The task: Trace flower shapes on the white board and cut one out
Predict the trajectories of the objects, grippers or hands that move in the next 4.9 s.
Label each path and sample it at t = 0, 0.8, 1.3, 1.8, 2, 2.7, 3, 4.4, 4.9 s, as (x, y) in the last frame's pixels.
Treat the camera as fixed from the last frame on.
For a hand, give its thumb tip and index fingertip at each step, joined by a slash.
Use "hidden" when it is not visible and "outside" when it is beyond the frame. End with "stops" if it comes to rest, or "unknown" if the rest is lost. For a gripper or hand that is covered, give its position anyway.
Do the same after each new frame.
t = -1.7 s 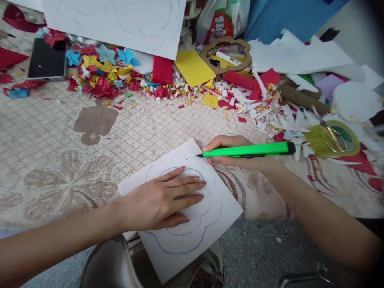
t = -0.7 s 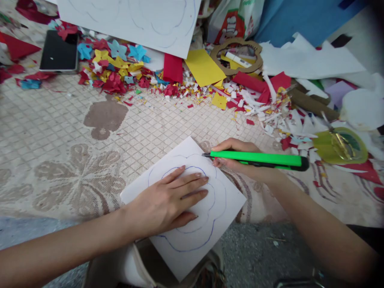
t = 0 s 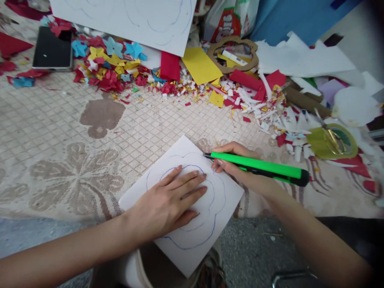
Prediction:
green utility knife: (258, 166) (268, 190) (269, 204) (269, 216) (268, 213) (283, 214) (280, 200) (243, 138) (243, 137)
small white board with a flower outline on one side: (182, 202) (182, 204) (182, 204) (181, 204) (181, 205) (180, 205) (182, 206) (182, 196) (179, 194)
right hand: (220, 163)/(215, 155) (227, 176)/(224, 166) (227, 177)/(227, 171) (226, 182)/(226, 176) (224, 182)/(224, 175) (231, 188)/(229, 174) (233, 184)/(228, 171) (210, 156)/(201, 150) (213, 154)/(202, 150)

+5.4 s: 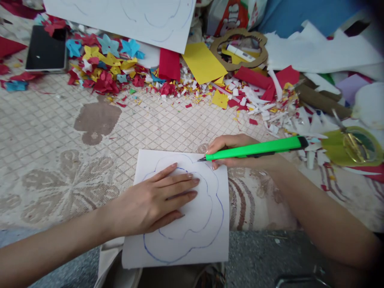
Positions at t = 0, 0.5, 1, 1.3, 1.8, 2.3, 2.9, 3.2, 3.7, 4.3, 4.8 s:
green utility knife: (255, 150) (264, 152) (257, 152) (257, 152) (267, 164) (264, 174) (259, 171) (265, 181) (272, 197) (279, 211) (286, 215)
small white board with a flower outline on one side: (178, 206) (178, 206) (184, 217) (185, 217) (185, 216) (184, 216) (183, 213) stops
left hand: (183, 211)/(199, 197) (182, 212)/(199, 198) (192, 218)/(202, 198) (188, 228)/(205, 208) (188, 224)/(205, 206) (190, 219)/(205, 202) (193, 216)/(203, 194) stops
right hand: (218, 165)/(209, 159) (227, 165)/(216, 158) (218, 166)/(208, 161) (218, 166)/(205, 161) (223, 168)/(213, 161) (222, 171)/(212, 161) (217, 168)/(208, 160) (220, 172)/(214, 164) (224, 180)/(217, 168) (227, 187)/(223, 177) (231, 191)/(225, 178)

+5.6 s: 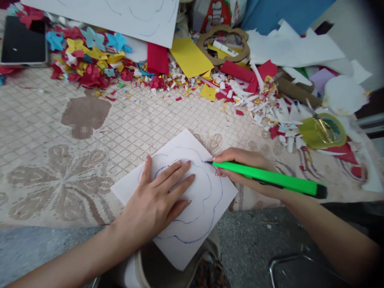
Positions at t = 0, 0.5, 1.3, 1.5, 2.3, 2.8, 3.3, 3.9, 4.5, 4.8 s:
green utility knife: (268, 178) (273, 179) (271, 176) (270, 177) (267, 172) (271, 176) (279, 179) (270, 174) (314, 111) (276, 93)
small white board with a flower outline on one side: (177, 195) (177, 195) (177, 195) (177, 194) (176, 194) (176, 195) (177, 194) (179, 197) (187, 102) (166, 141)
left hand: (188, 196)/(196, 179) (188, 197)/(196, 180) (187, 197)/(196, 179) (187, 197)/(195, 179) (187, 196)/(196, 179) (187, 198)/(195, 180) (187, 197)/(194, 177) (151, 222)/(180, 212) unknown
right hand: (224, 173)/(214, 165) (231, 175)/(222, 164) (230, 175)/(220, 163) (230, 175)/(220, 164) (227, 173)/(217, 162) (231, 174)/(221, 163) (236, 171)/(234, 161) (236, 166)/(234, 159) (284, 84)/(284, 76) (251, 71)/(250, 68)

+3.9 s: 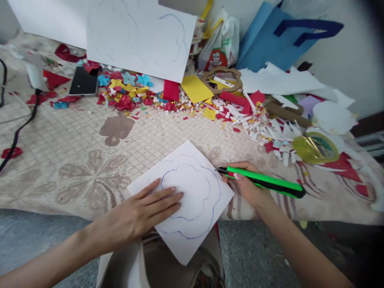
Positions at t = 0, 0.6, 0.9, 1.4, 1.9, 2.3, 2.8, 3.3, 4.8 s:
green utility knife: (262, 181) (286, 129) (258, 116) (239, 127) (229, 132) (237, 129) (238, 132) (242, 166) (239, 173)
small white board with a flower outline on one side: (183, 199) (192, 121) (174, 149) (176, 158) (176, 158) (175, 159) (176, 162) stops
right hand: (232, 174)/(231, 168) (261, 111)/(262, 105) (238, 101)/(238, 98) (216, 121)/(215, 118) (206, 129)/(206, 126) (213, 124)/(213, 121) (213, 127)/(212, 123) (214, 155)/(211, 149) (212, 160)/(209, 153)

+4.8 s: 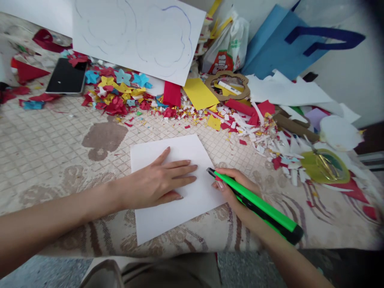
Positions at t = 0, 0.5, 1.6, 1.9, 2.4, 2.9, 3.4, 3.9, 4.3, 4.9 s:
green utility knife: (256, 205) (258, 211) (264, 220) (260, 221) (265, 228) (264, 195) (259, 202) (257, 202) (259, 207) (255, 188)
small white board with a flower outline on one side: (175, 185) hidden (174, 186) (173, 187) (173, 188) (168, 188) (167, 191) stops
right hand: (220, 184)/(216, 173) (221, 190)/(219, 176) (225, 194)/(223, 181) (223, 195)/(222, 180) (227, 199)/(226, 185) (235, 177)/(231, 170) (225, 184)/(222, 174) (223, 184)/(218, 174) (224, 187)/(219, 176) (222, 178)/(217, 169)

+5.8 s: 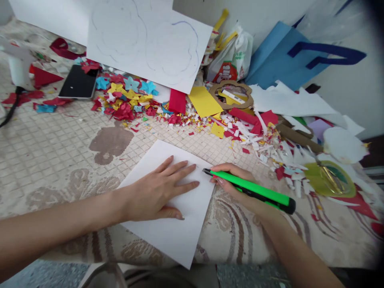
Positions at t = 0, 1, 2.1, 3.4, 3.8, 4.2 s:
green utility knife: (251, 189) (253, 197) (247, 193) (247, 204) (246, 211) (251, 194)
right hand: (220, 178)/(212, 172) (220, 183)/(214, 175) (216, 178)/(211, 170) (216, 184)/(213, 173) (214, 188)/(213, 177) (217, 179)/(214, 172)

